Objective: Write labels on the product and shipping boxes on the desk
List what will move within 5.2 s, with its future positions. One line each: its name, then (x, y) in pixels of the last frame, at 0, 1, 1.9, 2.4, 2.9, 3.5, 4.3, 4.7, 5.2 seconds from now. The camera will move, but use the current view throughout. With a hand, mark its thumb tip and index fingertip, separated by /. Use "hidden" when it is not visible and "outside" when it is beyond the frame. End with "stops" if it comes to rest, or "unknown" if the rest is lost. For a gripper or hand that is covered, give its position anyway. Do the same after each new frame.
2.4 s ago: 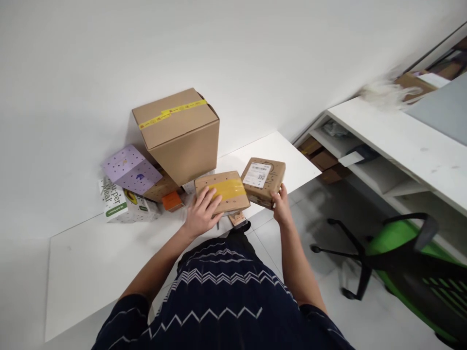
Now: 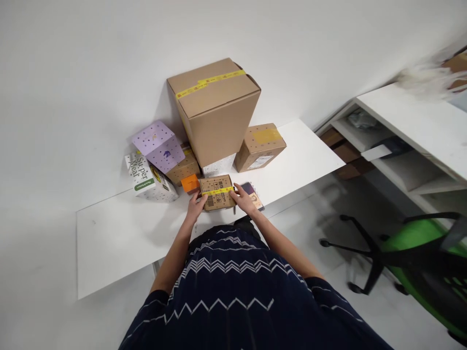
small printed cardboard box with narrow yellow tape: (217, 193) (218, 196) (220, 191) (219, 191) (220, 192) (227, 188) (223, 189) stops
black pen: (234, 208) hidden hidden hidden hidden (259, 201) (243, 186) (237, 189) (236, 189)
left hand: (205, 194)/(204, 190) (202, 208)/(203, 199) unknown
right hand: (229, 191)/(232, 184) (232, 201)/(234, 198) (239, 191)/(237, 195) (236, 194)/(236, 201) (231, 205)/(233, 204) (249, 195)/(248, 197) (228, 183)/(229, 183) (225, 185)/(223, 185) (225, 184)/(224, 186)

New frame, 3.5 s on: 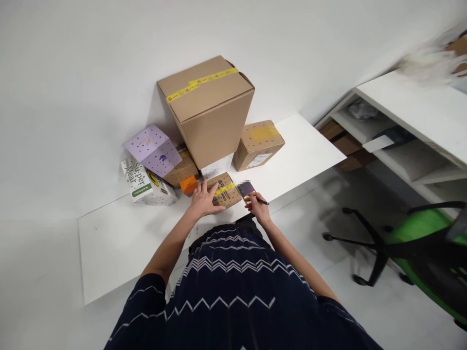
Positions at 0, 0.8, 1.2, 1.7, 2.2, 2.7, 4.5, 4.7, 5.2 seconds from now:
black pen: (259, 200) (242, 187) (236, 189) (235, 189) (235, 189) (234, 188) (240, 206) stops
smartphone with illustrated case: (247, 191) (247, 191) (247, 191) (247, 191) (247, 191) (247, 191) hidden (257, 190) (237, 196)
right hand: (248, 195)/(248, 196) (227, 184)/(228, 184) (224, 186)/(222, 186) stops

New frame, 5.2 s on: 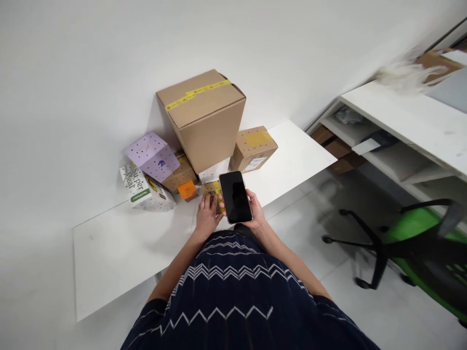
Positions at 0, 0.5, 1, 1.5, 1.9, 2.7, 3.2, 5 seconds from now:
small printed cardboard box with narrow yellow tape: (214, 193) (214, 193) (214, 193) (214, 193) (214, 193) (214, 193) (214, 193) (269, 164)
smartphone with illustrated case: (235, 197) (235, 201) (229, 200) (230, 201) (230, 203) (253, 194) (250, 192) (253, 198)
left hand: (222, 211)/(217, 197) (222, 214)/(216, 201) (218, 215)/(214, 202) (218, 215)/(214, 203) (217, 216)/(214, 203) (216, 215)/(213, 203) (215, 216)/(212, 204) (273, 183)/(256, 171)
right hand: (244, 189)/(227, 192) (242, 194)/(225, 196) (236, 194)/(220, 198) (236, 194)/(218, 197) (236, 194)/(218, 198) (250, 196)/(255, 190) (244, 199)/(250, 191) (277, 164)/(281, 162)

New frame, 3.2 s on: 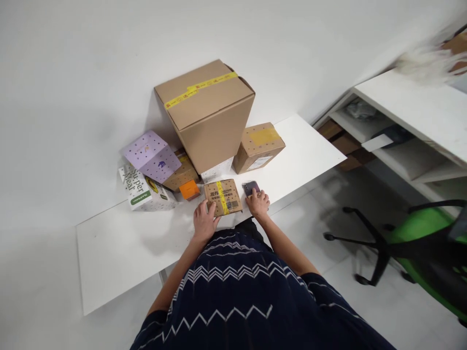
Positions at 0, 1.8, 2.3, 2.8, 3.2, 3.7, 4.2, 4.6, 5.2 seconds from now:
small printed cardboard box with narrow yellow tape: (223, 197) (273, 166) (266, 160) (269, 163) stops
large plain cardboard box with yellow tape: (206, 114) (206, 114) (206, 114) (207, 121) (243, 204) (211, 218) (210, 223) (222, 200) (223, 196)
black pen: (242, 210) (242, 210) (242, 210) (242, 210) (242, 210) (242, 210) (255, 205) (268, 201) (258, 193)
smartphone with illustrated case: (252, 192) (256, 200) stops
left hand: (217, 217)/(214, 204) (278, 184)/(259, 170) (246, 190)/(241, 185) (201, 165)/(185, 149) (187, 250)/(195, 227) (185, 240)/(188, 236) (202, 247)/(187, 225) (217, 225)/(201, 204) (214, 218)/(201, 200)
right hand: (246, 198)/(253, 190) (282, 163)/(286, 161) (281, 155)/(290, 153) (233, 146)/(236, 119) (257, 226)/(256, 215) (240, 226)/(239, 221) (231, 204)/(231, 199) (260, 200)/(258, 201) (246, 191)/(244, 185)

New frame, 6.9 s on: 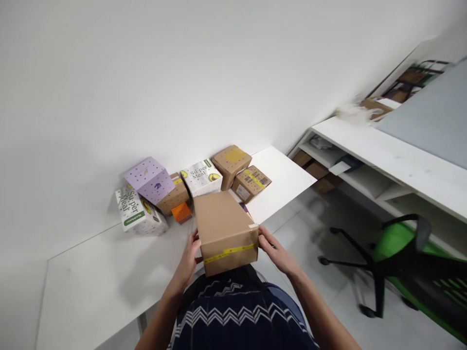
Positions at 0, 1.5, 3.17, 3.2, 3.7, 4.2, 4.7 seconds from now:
large plain cardboard box with yellow tape: (225, 231) (213, 225) stops
black pen: hidden (247, 222) (234, 225) (234, 224) (240, 221) (248, 223) (238, 224)
left hand: (199, 238)/(202, 228) (228, 251)/(225, 239) (223, 241)/(225, 241) (223, 241)/(225, 241) (222, 240)/(225, 240) (209, 244)/(213, 242) (214, 242)/(218, 240)
right hand: (259, 236)/(251, 226) (254, 218)/(240, 218) (220, 223)/(220, 224) (220, 223)/(220, 224) (226, 218)/(226, 221) (244, 229)/(245, 228) (237, 222)/(239, 221)

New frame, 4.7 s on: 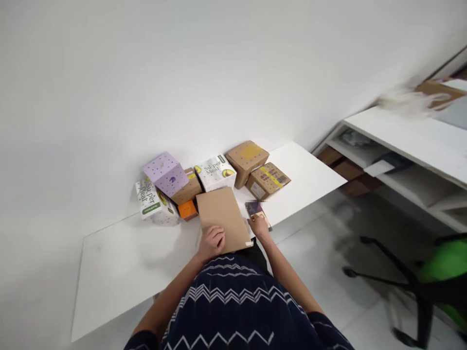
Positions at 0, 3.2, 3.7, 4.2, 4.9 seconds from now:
smartphone with illustrated case: (257, 213) (228, 235) (271, 212) (256, 212) (257, 216)
right hand: (249, 219)/(251, 218) (234, 224)/(217, 230) (277, 210)/(266, 203) (253, 220)/(258, 210) (245, 221)/(242, 220)

